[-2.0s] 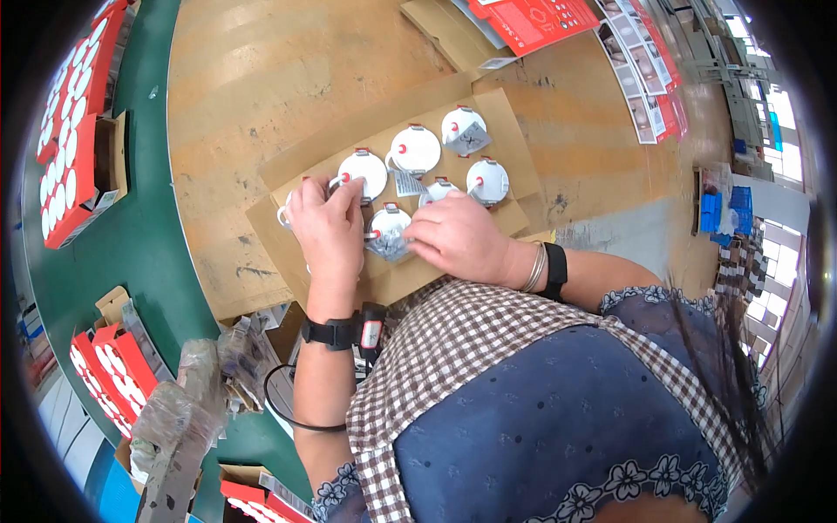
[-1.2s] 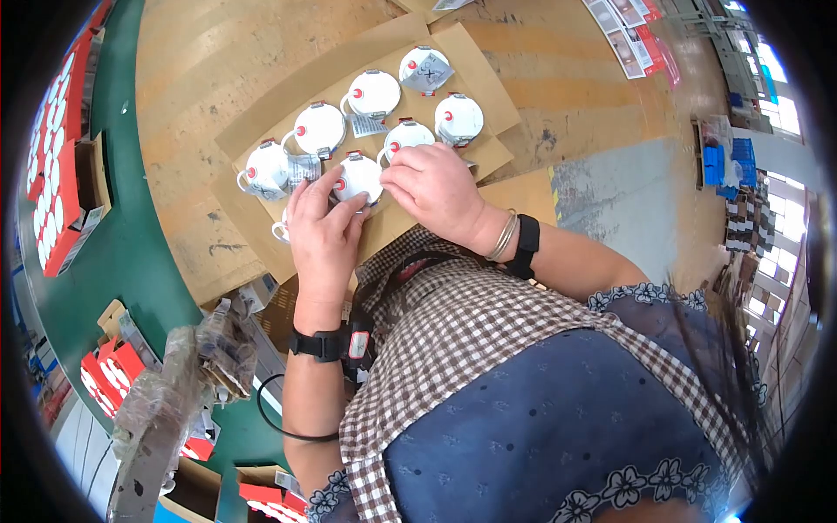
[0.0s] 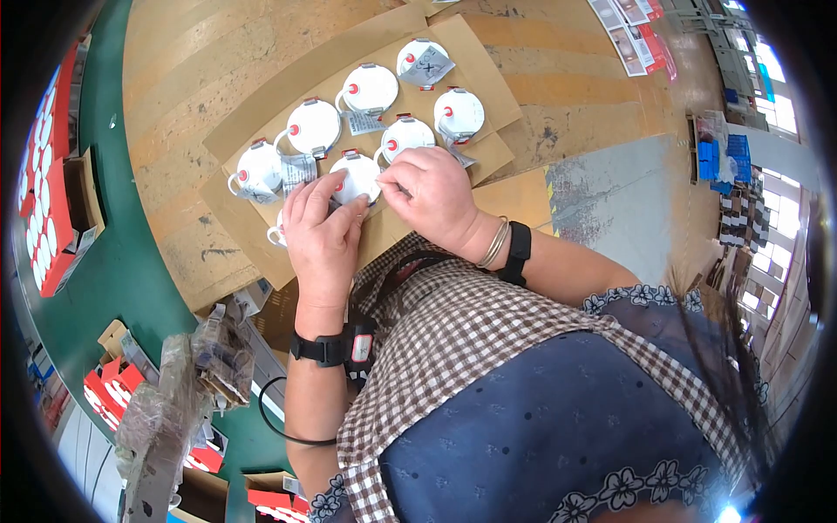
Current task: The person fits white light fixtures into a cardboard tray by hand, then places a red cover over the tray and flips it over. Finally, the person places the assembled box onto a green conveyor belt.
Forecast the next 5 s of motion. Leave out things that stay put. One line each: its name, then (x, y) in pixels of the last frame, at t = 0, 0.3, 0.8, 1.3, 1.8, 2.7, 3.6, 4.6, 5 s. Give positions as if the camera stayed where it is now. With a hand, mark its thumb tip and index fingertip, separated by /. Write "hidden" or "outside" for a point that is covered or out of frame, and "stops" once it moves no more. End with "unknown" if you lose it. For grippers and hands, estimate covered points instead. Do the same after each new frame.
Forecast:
right hand: (384, 185)/(390, 183) (386, 187)/(390, 184) (386, 191)/(393, 192) (385, 185)/(391, 182) (386, 184)/(387, 180) (385, 187)/(391, 187) (398, 191)/(398, 185) (353, 267)/(343, 253) (335, 203)/(332, 196)

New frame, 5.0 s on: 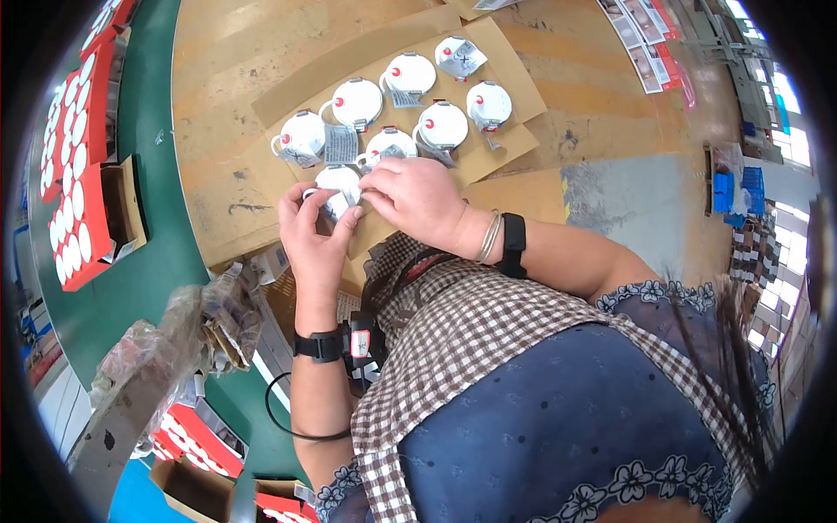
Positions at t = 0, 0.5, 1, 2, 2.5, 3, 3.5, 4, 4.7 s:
left hand: (341, 206)/(330, 196) (353, 232)/(349, 225) (356, 234)/(351, 229) (355, 222)/(347, 217) (343, 220)/(334, 215) (348, 234)/(342, 231) (322, 201)/(314, 182) (329, 210)/(316, 207) (320, 205)/(320, 197)
right hand: (370, 198)/(367, 190) (384, 219)/(384, 215) (386, 220)/(388, 216) (383, 207)/(387, 204) (372, 203)/(375, 198) (389, 202)/(386, 195) (352, 191)/(349, 180) (358, 188)/(357, 180) (355, 188)/(357, 184)

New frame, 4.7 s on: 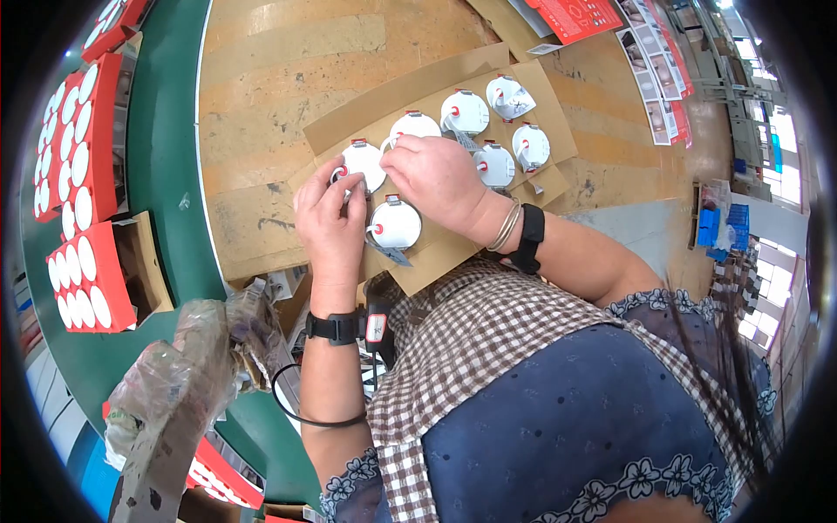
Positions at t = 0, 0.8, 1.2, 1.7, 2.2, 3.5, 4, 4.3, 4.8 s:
red cardboard tray with eight white light fixtures: (451, 162) (451, 162) (451, 162) (451, 162) (451, 162) (472, 157) (461, 157) (475, 141) outside
left hand: (356, 185)/(357, 178) (362, 184)/(362, 178) (364, 184)/(362, 178) (362, 184)/(362, 177) (363, 188)/(360, 178) (344, 222)/(337, 205) (351, 220)/(343, 203) (361, 213)/(338, 179) (556, 30)/outside
right hand: (392, 173)/(393, 170) (391, 165)/(392, 163) (392, 166)/(390, 164) (389, 165)/(391, 161) (389, 171)/(388, 161) (547, 133)/(540, 104) (547, 120)/(529, 101) (566, 129)/(543, 106) (644, 46)/(639, 11)

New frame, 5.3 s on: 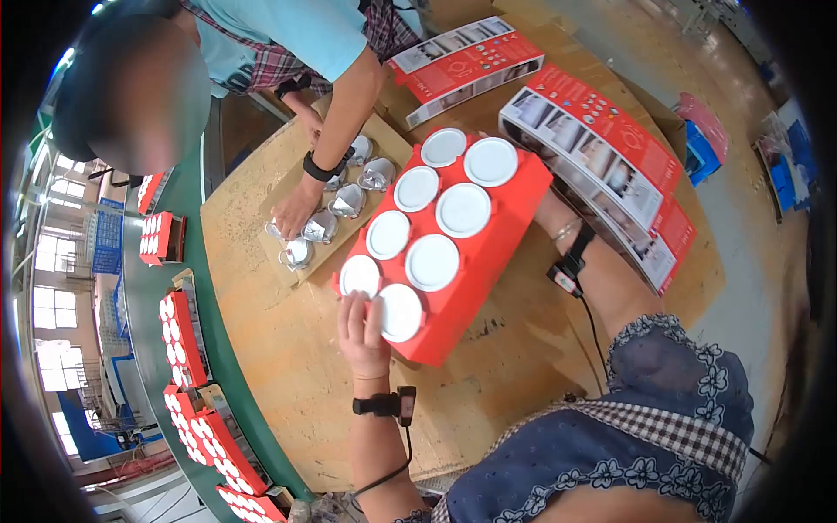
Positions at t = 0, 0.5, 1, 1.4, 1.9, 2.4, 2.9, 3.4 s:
red cardboard tray with eight white light fixtures: (434, 242) (425, 256) (454, 268) (420, 440) outside outside outside outside
left hand: (375, 313)/(375, 298) (373, 351)/(364, 319) (394, 345)/(408, 319) (413, 507)/(406, 475) outside outside outside outside
right hand: (481, 174)/(479, 143) (554, 176)/(521, 163) (565, 193)/(546, 179) (526, 318)/(475, 290) (422, 442)/(404, 438) (404, 438)/(380, 438) (412, 432)/(370, 428) (411, 441)/(367, 428)

